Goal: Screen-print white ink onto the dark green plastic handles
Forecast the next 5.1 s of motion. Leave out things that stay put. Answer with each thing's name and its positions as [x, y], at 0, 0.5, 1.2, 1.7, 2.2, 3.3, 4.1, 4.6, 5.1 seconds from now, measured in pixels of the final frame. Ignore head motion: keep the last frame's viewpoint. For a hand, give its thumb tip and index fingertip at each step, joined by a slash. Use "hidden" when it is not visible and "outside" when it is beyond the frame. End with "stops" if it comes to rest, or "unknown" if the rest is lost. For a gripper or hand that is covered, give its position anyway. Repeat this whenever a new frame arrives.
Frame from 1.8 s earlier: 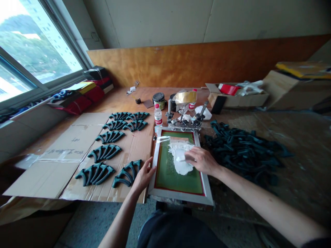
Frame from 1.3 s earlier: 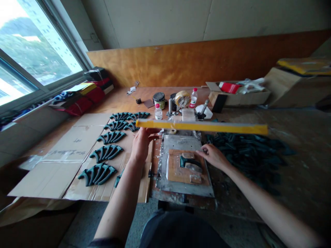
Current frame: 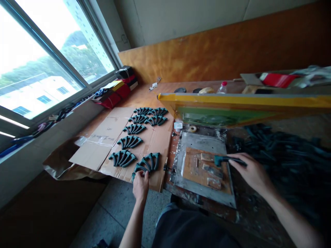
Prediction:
screen printing frame with green mesh: [228, 110] [228, 110] [228, 110] [215, 135] [199, 162] [213, 144] [220, 111] [220, 111] [202, 160]
ink-covered squeegee: [212, 114] [212, 114] [212, 114] [212, 114] [200, 143] [209, 121] stops
bunch of dark green handles: [148, 163] [143, 162] [152, 127] [156, 128] stops
dark green plastic handle: [137, 175] [138, 174] [145, 134] hidden hidden hidden hidden hidden hidden
dark green plastic handle: [228, 160] [205, 162] [203, 158] [207, 161] hidden hidden [163, 150] [159, 157] [159, 157]
left hand: [148, 171]/[145, 172] [157, 166]/[151, 163] [163, 135]/[158, 129] [161, 120]/[173, 128] [174, 158]/[172, 152] [159, 126]/[172, 129] [170, 153]/[171, 160] [164, 128]/[166, 132] [167, 148]/[172, 150]
right hand: [231, 161]/[227, 157] [212, 167]/[206, 162] [207, 165]/[201, 157] [218, 162]/[216, 154] [207, 151]/[205, 151] [232, 139]/[231, 141] [239, 168]/[231, 162] [221, 160]/[219, 159] unknown

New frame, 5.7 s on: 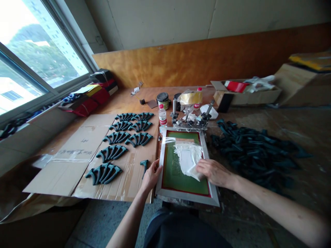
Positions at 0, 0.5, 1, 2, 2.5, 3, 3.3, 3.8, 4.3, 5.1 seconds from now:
screen printing frame with green mesh: [185, 164] [185, 164] [197, 121] [201, 114] [201, 114] [185, 164] [185, 164] [185, 164] [200, 115] [194, 114]
ink-covered squeegee: [194, 169] [188, 154] hidden hidden hidden [189, 143] [195, 169] [187, 150] hidden hidden
dark green plastic handle: hidden hidden [195, 162] hidden hidden [141, 170] stops
dark green plastic handle: hidden hidden hidden [234, 166] [192, 163] hidden hidden hidden [195, 163] [134, 176]
left hand: [161, 166]/[160, 161] [161, 165]/[159, 159] [151, 120]/[158, 121] unknown
right hand: [202, 168]/[199, 172] [194, 161]/[190, 157] [202, 154]/[206, 155] [228, 167]/[231, 167] [198, 166]/[188, 161] [191, 147]/[189, 140] [202, 168]/[198, 172] [192, 154]/[187, 147] [201, 154]/[206, 156] [230, 151]/[223, 146]

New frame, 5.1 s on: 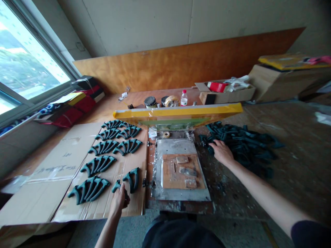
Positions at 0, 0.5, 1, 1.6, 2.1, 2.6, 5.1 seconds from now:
screen printing frame with green mesh: [177, 118] [177, 118] [178, 164] [175, 167] [175, 168] [183, 135] [175, 168]
ink-covered squeegee: hidden hidden [178, 136] [180, 170] [176, 171] [172, 122] [175, 175]
dark green plastic handle: [212, 147] [182, 166] hidden hidden hidden [120, 193] [120, 193]
left hand: [125, 179]/[128, 191] [135, 157]/[137, 163] [138, 160]/[147, 159] [151, 175]/[150, 169] [151, 174]/[150, 168] [129, 133]/[142, 134] [149, 173]/[150, 168]
right hand: [216, 149]/[209, 145] [187, 168]/[177, 165] [200, 155]/[197, 152] [188, 169]/[184, 174] [183, 169]/[178, 168] [193, 145]/[196, 145] [189, 169]/[185, 174]

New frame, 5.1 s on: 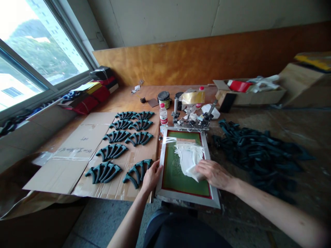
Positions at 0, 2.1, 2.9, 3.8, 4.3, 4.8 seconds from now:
screen printing frame with green mesh: [185, 165] [207, 114] [207, 114] [198, 143] [192, 155] [186, 165]
ink-covered squeegee: [194, 171] hidden hidden [195, 122] [186, 147] [193, 170]
dark green plastic handle: [149, 165] [149, 165] [150, 153] [148, 153] stops
dark green plastic handle: [143, 170] [143, 170] [144, 154] [142, 154] stops
dark green plastic handle: [137, 174] [137, 174] [138, 154] stops
dark green plastic handle: [131, 179] [131, 179] [132, 156] stops
dark green plastic handle: hidden [124, 187] [125, 161] stops
dark green plastic handle: hidden hidden [190, 163] [198, 164] hidden hidden
left hand: [161, 165]/[161, 161] [129, 182]/[130, 191] [147, 163]/[142, 157] [147, 132]/[159, 135] unknown

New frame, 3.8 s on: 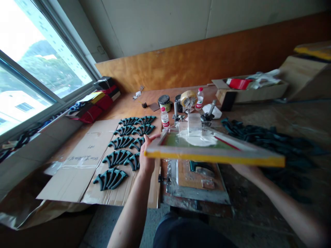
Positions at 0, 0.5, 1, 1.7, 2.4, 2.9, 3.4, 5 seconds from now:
screen printing frame with green mesh: [201, 144] [195, 156] [191, 167] [200, 119] [198, 116] [198, 116] [195, 162] [202, 115]
ink-covered squeegee: [194, 124] [188, 149] [196, 173] hidden hidden hidden [195, 135] [195, 135]
dark green plastic handle: [200, 166] hidden hidden [199, 166] [147, 173] [149, 178] stops

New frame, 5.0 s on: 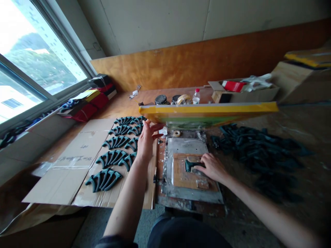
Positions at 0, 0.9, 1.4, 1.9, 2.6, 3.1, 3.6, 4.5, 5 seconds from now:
screen printing frame with green mesh: [198, 116] [193, 117] [193, 117] [189, 165] [185, 167] [186, 167] [196, 118] [203, 116] [203, 116]
ink-covered squeegee: [190, 136] [190, 136] [190, 136] [190, 136] [195, 174] [186, 153] hidden hidden hidden
dark green plastic handle: [194, 165] [135, 181] stops
dark green plastic handle: hidden [260, 155] [197, 167] hidden hidden hidden [194, 165] [127, 191] [135, 188]
dark green plastic handle: hidden hidden hidden hidden hidden hidden hidden [244, 186] [193, 167]
left hand: [144, 121]/[154, 120] [138, 192]/[140, 186] [145, 124]/[152, 127] [153, 160]/[159, 160] [161, 171]/[160, 164] [162, 170]/[158, 162] [148, 122]/[157, 122] [131, 189]/[134, 192] [143, 147]/[147, 151]
right hand: [198, 162]/[204, 162] [259, 159]/[257, 157] [202, 163]/[200, 164] unknown

